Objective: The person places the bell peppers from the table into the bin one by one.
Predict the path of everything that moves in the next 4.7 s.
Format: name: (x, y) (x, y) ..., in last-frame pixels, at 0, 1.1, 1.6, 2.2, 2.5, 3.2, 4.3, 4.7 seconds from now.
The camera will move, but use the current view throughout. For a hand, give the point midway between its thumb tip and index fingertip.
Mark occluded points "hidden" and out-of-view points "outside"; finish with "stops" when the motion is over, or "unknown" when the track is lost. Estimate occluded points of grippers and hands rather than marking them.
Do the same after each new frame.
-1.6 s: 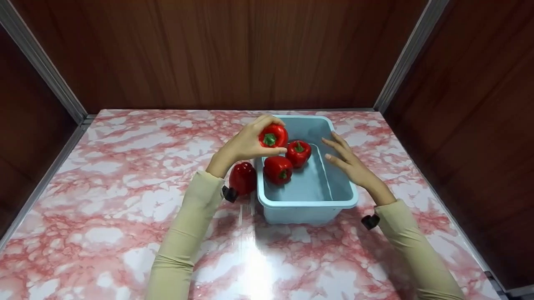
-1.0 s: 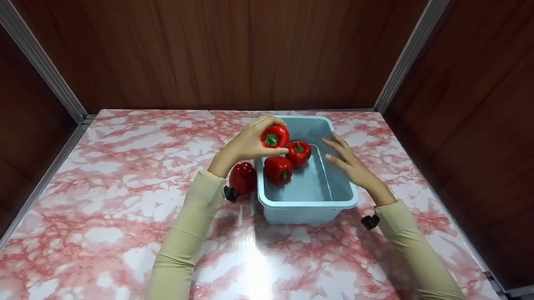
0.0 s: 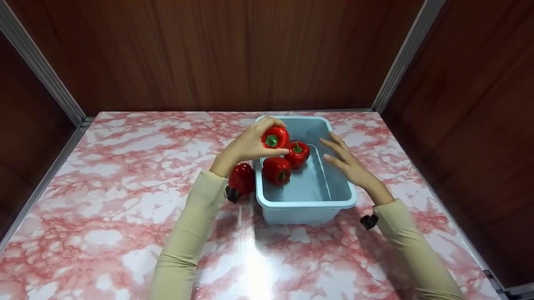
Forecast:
red bell pepper: (275, 138) (278, 162) (310, 196) stops
left hand: (291, 138) (294, 134) (292, 135) (289, 137) (286, 138) (277, 142) (269, 145) (267, 146)

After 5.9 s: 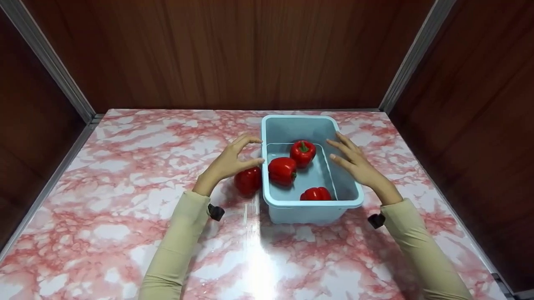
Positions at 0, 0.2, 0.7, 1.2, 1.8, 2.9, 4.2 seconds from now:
left hand: (267, 149) (267, 150) (264, 153) (264, 156) (262, 158) (262, 162) (261, 165)

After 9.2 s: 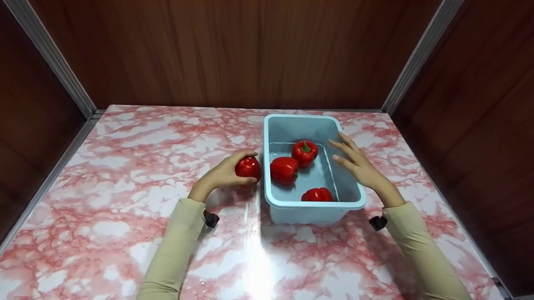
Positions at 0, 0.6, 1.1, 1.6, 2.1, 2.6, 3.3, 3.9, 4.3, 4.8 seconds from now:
red bell pepper: (248, 170) (247, 168) (246, 166) (245, 165) (245, 163) (244, 163) (243, 160) stops
left hand: (261, 164) (260, 162) (259, 160) (259, 159) (258, 158) (258, 156) (257, 154) unknown

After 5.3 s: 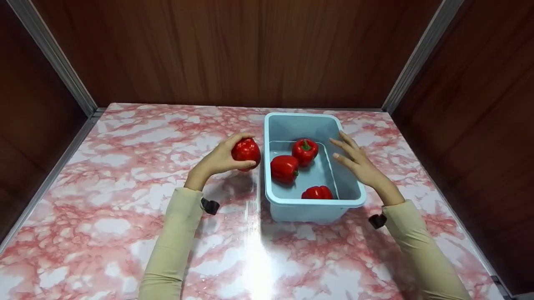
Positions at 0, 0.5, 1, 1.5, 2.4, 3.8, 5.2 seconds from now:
red bell pepper: (246, 153) (246, 151) (246, 150) (247, 149) (247, 145) (249, 140) (250, 136)
left hand: (259, 147) (259, 145) (259, 143) (259, 142) (260, 138) (263, 134) (264, 131)

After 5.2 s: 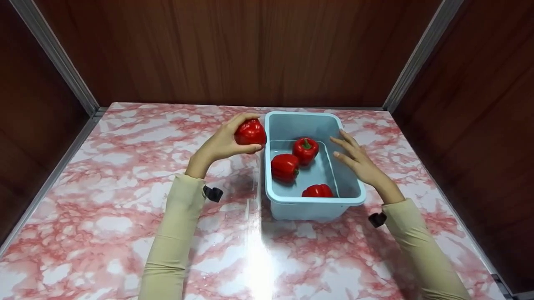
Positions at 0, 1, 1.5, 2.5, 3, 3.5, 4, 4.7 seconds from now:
red bell pepper: (250, 135) (254, 133) (259, 133) (264, 134) (266, 134) (270, 133) (274, 133) (278, 135)
left hand: (264, 130) (269, 129) (273, 128) (277, 130) (280, 130) (285, 129) (288, 128) (294, 131)

